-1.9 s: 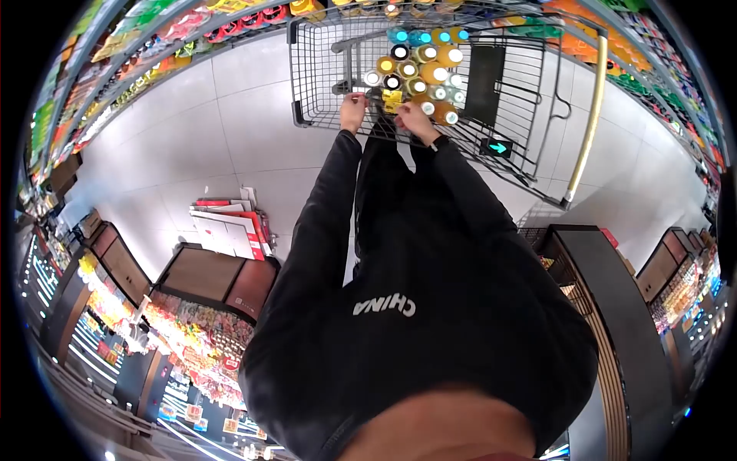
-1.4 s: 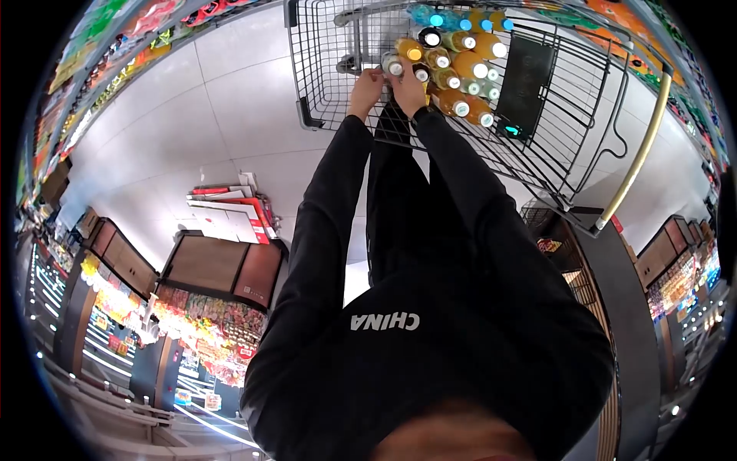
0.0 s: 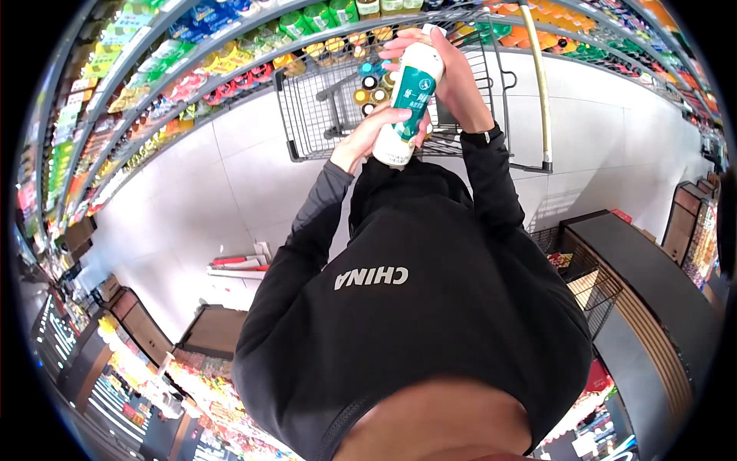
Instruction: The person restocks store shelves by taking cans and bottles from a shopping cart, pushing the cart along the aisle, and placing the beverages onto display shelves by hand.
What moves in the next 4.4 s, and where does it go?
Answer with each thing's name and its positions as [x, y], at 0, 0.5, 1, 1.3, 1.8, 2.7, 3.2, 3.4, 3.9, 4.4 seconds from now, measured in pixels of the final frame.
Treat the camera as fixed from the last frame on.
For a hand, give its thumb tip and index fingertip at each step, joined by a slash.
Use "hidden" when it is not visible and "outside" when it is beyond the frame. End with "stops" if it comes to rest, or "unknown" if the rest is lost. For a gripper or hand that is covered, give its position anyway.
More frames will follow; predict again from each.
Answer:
white bottle with green label: [411, 99] [457, 52] hidden hidden hidden hidden hidden hidden hidden hidden
left hand: [407, 111]/[428, 106] [468, 70]/[467, 52] unknown
right hand: [436, 29]/[399, 37] outside unknown

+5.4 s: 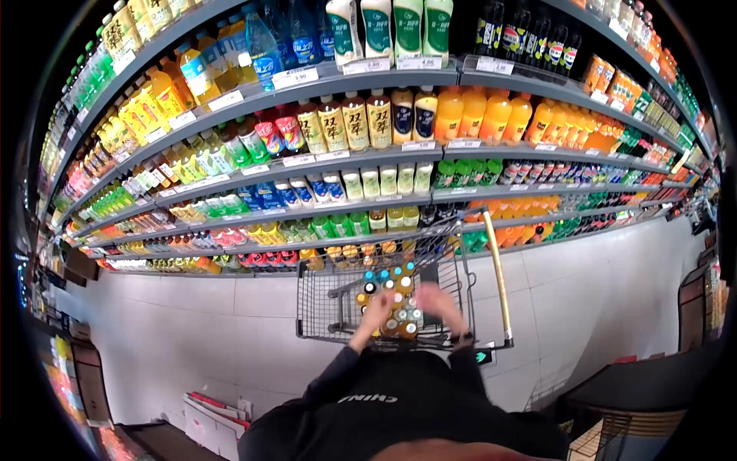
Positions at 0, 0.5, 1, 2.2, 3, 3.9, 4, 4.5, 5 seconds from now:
clear blue bottle with blue cap: [368, 277] [368, 277] [368, 277] [367, 273] [366, 262] [376, 263] [376, 260] [366, 245] [331, 172]
left hand: [393, 296]/[392, 295] [396, 342]/[394, 345] [387, 337]/[391, 337] [366, 283]/[365, 271] [372, 282]/[359, 266] [379, 292]/[383, 272] [377, 291]/[384, 269] [384, 288]/[377, 251] [355, 207]/[337, 171]
right hand: [420, 293]/[417, 288] [422, 342]/[415, 345] [417, 331]/[411, 335] [365, 277]/[373, 269] [370, 255]/[376, 251] [389, 208]/[376, 211] [386, 199]/[375, 203] [365, 182]/[356, 182] [330, 113]/[327, 111]

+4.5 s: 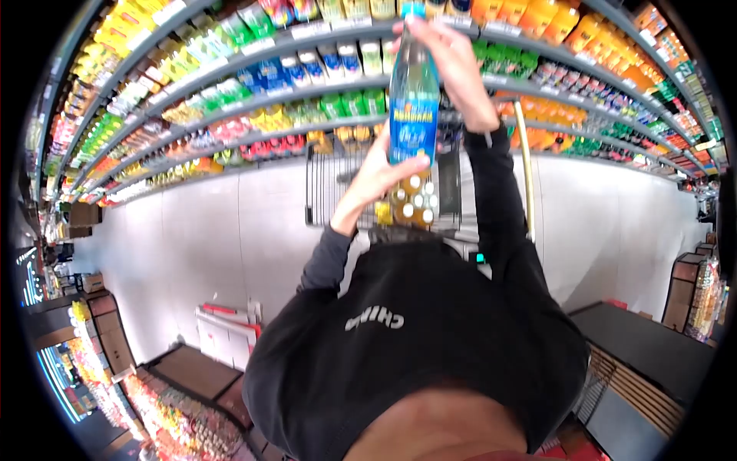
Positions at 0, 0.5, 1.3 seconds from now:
clear blue bottle with blue cap: [413, 98] outside outside
left hand: [428, 157]/[415, 115] [402, 50]/[374, 16] unknown
right hand: [414, 25]/[397, 29] outside unknown

